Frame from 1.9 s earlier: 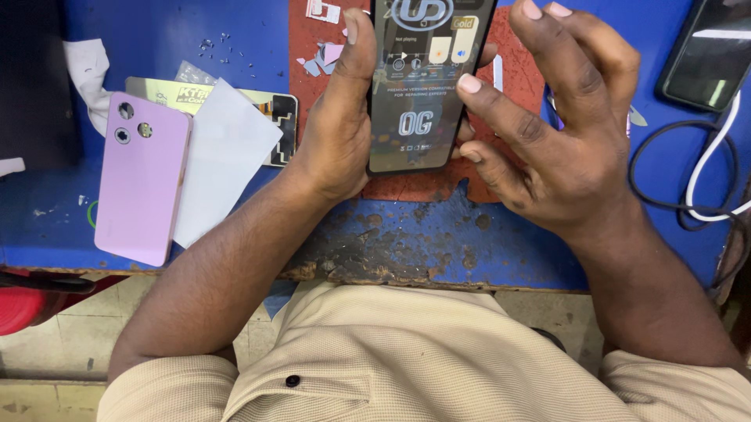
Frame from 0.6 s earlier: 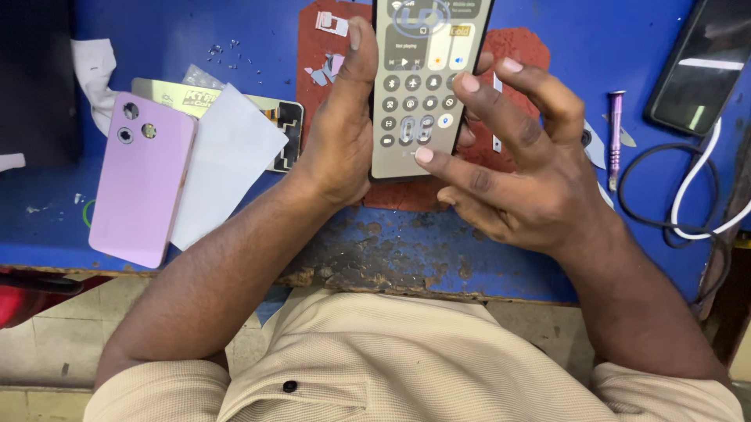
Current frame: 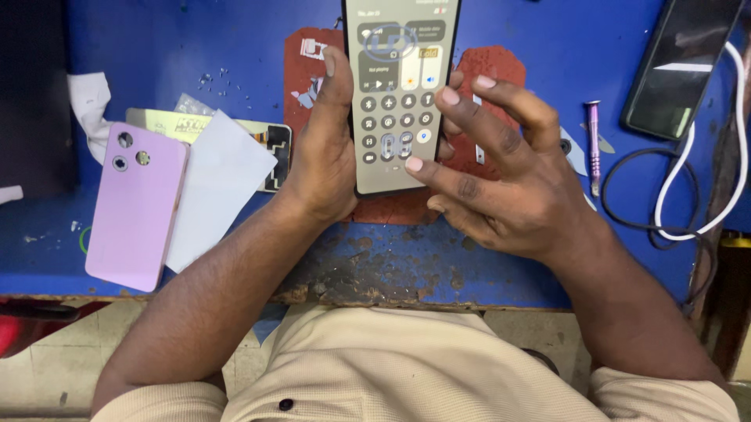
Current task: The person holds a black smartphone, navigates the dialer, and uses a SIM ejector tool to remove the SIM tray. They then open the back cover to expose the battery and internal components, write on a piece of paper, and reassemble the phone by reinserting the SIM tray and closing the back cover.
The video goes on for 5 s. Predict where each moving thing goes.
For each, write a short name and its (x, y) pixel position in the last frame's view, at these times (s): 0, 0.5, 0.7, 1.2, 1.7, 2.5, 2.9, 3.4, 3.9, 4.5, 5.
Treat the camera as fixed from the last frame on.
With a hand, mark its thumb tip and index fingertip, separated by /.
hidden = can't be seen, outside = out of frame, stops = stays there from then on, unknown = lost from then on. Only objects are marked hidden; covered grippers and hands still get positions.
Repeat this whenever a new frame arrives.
black smartphone with open back: (399, 80) (413, 86) (410, 87) (418, 91) (415, 93) (391, 72) (391, 73) (397, 74) (383, 63) stops
left hand: (324, 54)/(435, 72) (339, 61)/(442, 72) (335, 54)/(441, 76) (340, 49)/(428, 62) (342, 48)/(452, 94) (309, 43)/(426, 33) (307, 44)/(423, 49) (314, 42)/(424, 22) (288, 38)/(414, 36) (278, 40)/(401, 32) (281, 39)/(400, 38)
right hand: (424, 199)/(414, 167) (440, 177)/(443, 114) (450, 165)/(463, 104) (428, 199)/(414, 166) (459, 155)/(469, 95) (443, 175)/(426, 145) (437, 173)/(416, 154) (441, 162)/(427, 137) (456, 148)/(443, 133) (451, 156)/(428, 148) (462, 153)/(440, 143)

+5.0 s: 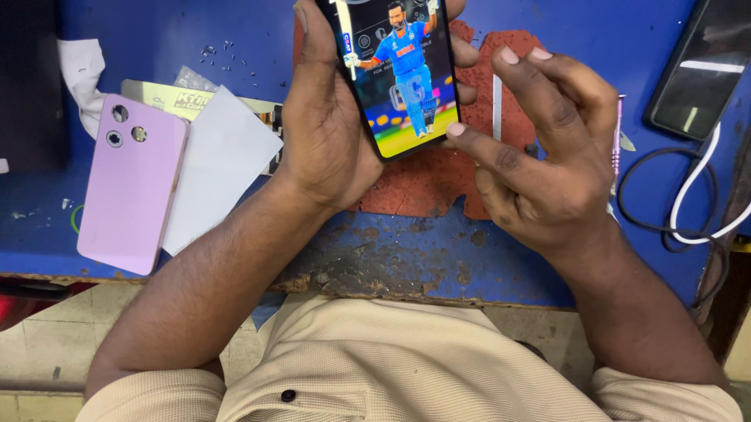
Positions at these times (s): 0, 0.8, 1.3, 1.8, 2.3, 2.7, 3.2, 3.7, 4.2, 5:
black smartphone with open back: (394, 42) (447, 79) (429, 64) (436, 67) (424, 60) (435, 67) (427, 64) (420, 60) (416, 56) (429, 66)
left hand: (292, 11)/(420, 17) (383, 36)/(469, 76) (354, 31)/(460, 41) (358, 25)/(464, 49) (347, 22)/(450, 39) (361, 18)/(476, 66) (346, 19)/(460, 36) (343, 30)/(438, 32) (337, 17)/(453, 37) (347, 30)/(454, 32)
right hand: (476, 144)/(455, 133) (457, 148)/(467, 95) (467, 154)/(455, 125) (474, 139)/(473, 93) (459, 173)/(431, 154) (478, 142)/(491, 83) (478, 138)/(467, 106) (442, 174)/(413, 155) (459, 154)/(441, 136) (453, 148)/(451, 93)

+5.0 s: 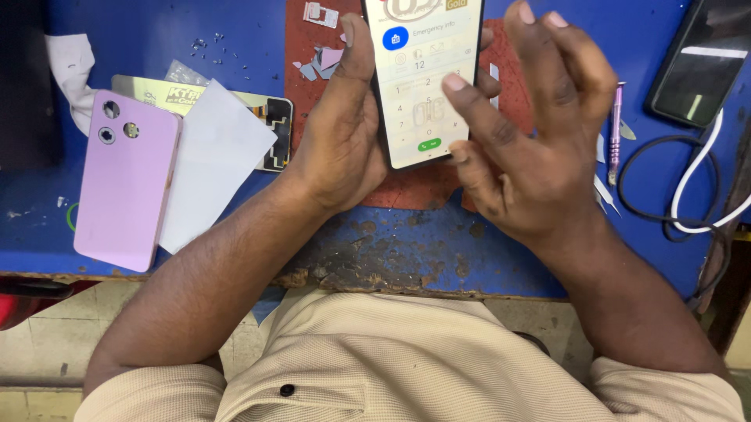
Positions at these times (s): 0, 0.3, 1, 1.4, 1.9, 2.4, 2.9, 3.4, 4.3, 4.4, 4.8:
black smartphone with open back: (425, 56) (419, 53) (420, 52) (413, 47) (409, 39) (399, 38) (389, 32) (405, 40) (427, 65) (428, 63) (418, 56)
left hand: (340, 20)/(451, 21) (336, 19)/(450, 23) (333, 15)/outside (322, 5)/(450, 29) (326, 23)/outside (312, 5)/(450, 21) (298, 0)/(438, 8) (324, 13)/(449, 27) (353, 35)/(460, 59) (352, 30)/(459, 56) (345, 25)/(443, 38)
right hand: (451, 140)/(447, 84) (457, 138)/(452, 91) (423, 159)/(406, 126) (467, 136)/(453, 109) (433, 160)/(408, 139) (484, 122)/(476, 105) (472, 145)/(449, 135) (477, 137)/(464, 122) (474, 124)/(485, 78) (474, 127)/(482, 83) (448, 177)/(432, 160)

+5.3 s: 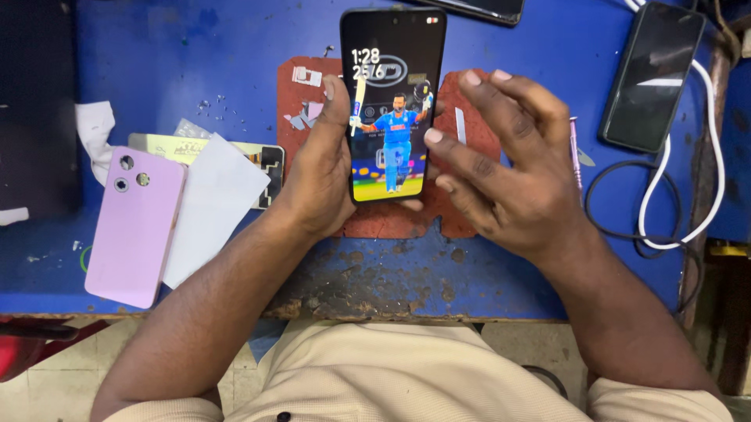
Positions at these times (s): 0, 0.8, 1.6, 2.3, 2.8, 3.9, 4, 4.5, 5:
black smartphone with open back: (391, 105) (338, 80) (337, 87) (390, 111) (364, 176) (327, 120) (331, 126) (335, 129) (292, 106)
small black speaker module: hidden (504, 207) (502, 189) (447, 202) (447, 202) (447, 202) (447, 202) (446, 195) (446, 189)
left hand: (322, 82)/(418, 92) (251, 55)/(381, 61) (239, 69)/(368, 73) (403, 105)/(426, 89) (435, 212)/(399, 119) (374, 146)/(387, 92) (384, 146)/(395, 92) (384, 150)/(394, 100) (346, 116)/(346, 85)
right hand: (433, 178)/(431, 138) (461, 178)/(456, 108) (508, 215)/(497, 167) (452, 162)/(454, 118) (431, 188)/(436, 171) (441, 173)/(458, 146) (434, 179)/(448, 153) (432, 177)/(435, 157) (445, 213)/(432, 169)

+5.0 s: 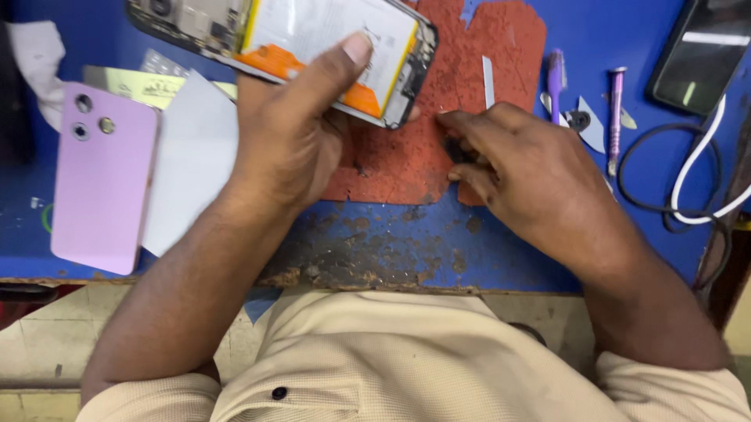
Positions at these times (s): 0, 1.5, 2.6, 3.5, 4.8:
black smartphone with open back: (287, 41) (354, 65) (383, 7) (400, 29) (432, 37)
small black speaker module: (462, 151) (445, 135) (442, 111) (441, 124) (450, 132)
left hand: (354, 58)/(354, 17) (414, 99)/(428, 42) (421, 130)/(401, 31) (426, 140)/(404, 40) (431, 139)/(412, 21)
right hand: (460, 178)/(449, 127) (448, 131)/(484, 101) (491, 92)/(489, 72) (480, 103)/(484, 96) (475, 111)/(474, 69)

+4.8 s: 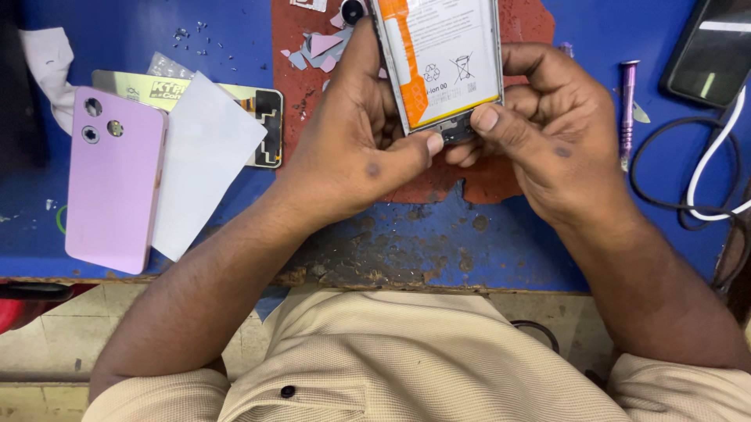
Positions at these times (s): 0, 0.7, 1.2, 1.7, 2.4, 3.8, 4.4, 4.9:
black smartphone with open back: (437, 33) (454, 38) (450, 35) (451, 37) (451, 41) stops
small black speaker module: (455, 129) (462, 134) (452, 130) (444, 133) stops
left hand: (436, 137)/(416, 17) (424, 160)/(423, 7) (437, 146)/outside (423, 144)/outside (422, 150)/(411, 5) (422, 150)/(413, 1) (418, 150)/(413, 10) (419, 149)/(413, 13)
right hand: (481, 108)/(480, 65) (498, 107)/(496, 72) (486, 107)/(493, 71) (475, 120)/(494, 74) (473, 122)/(496, 72) (470, 127)/(497, 76) stops

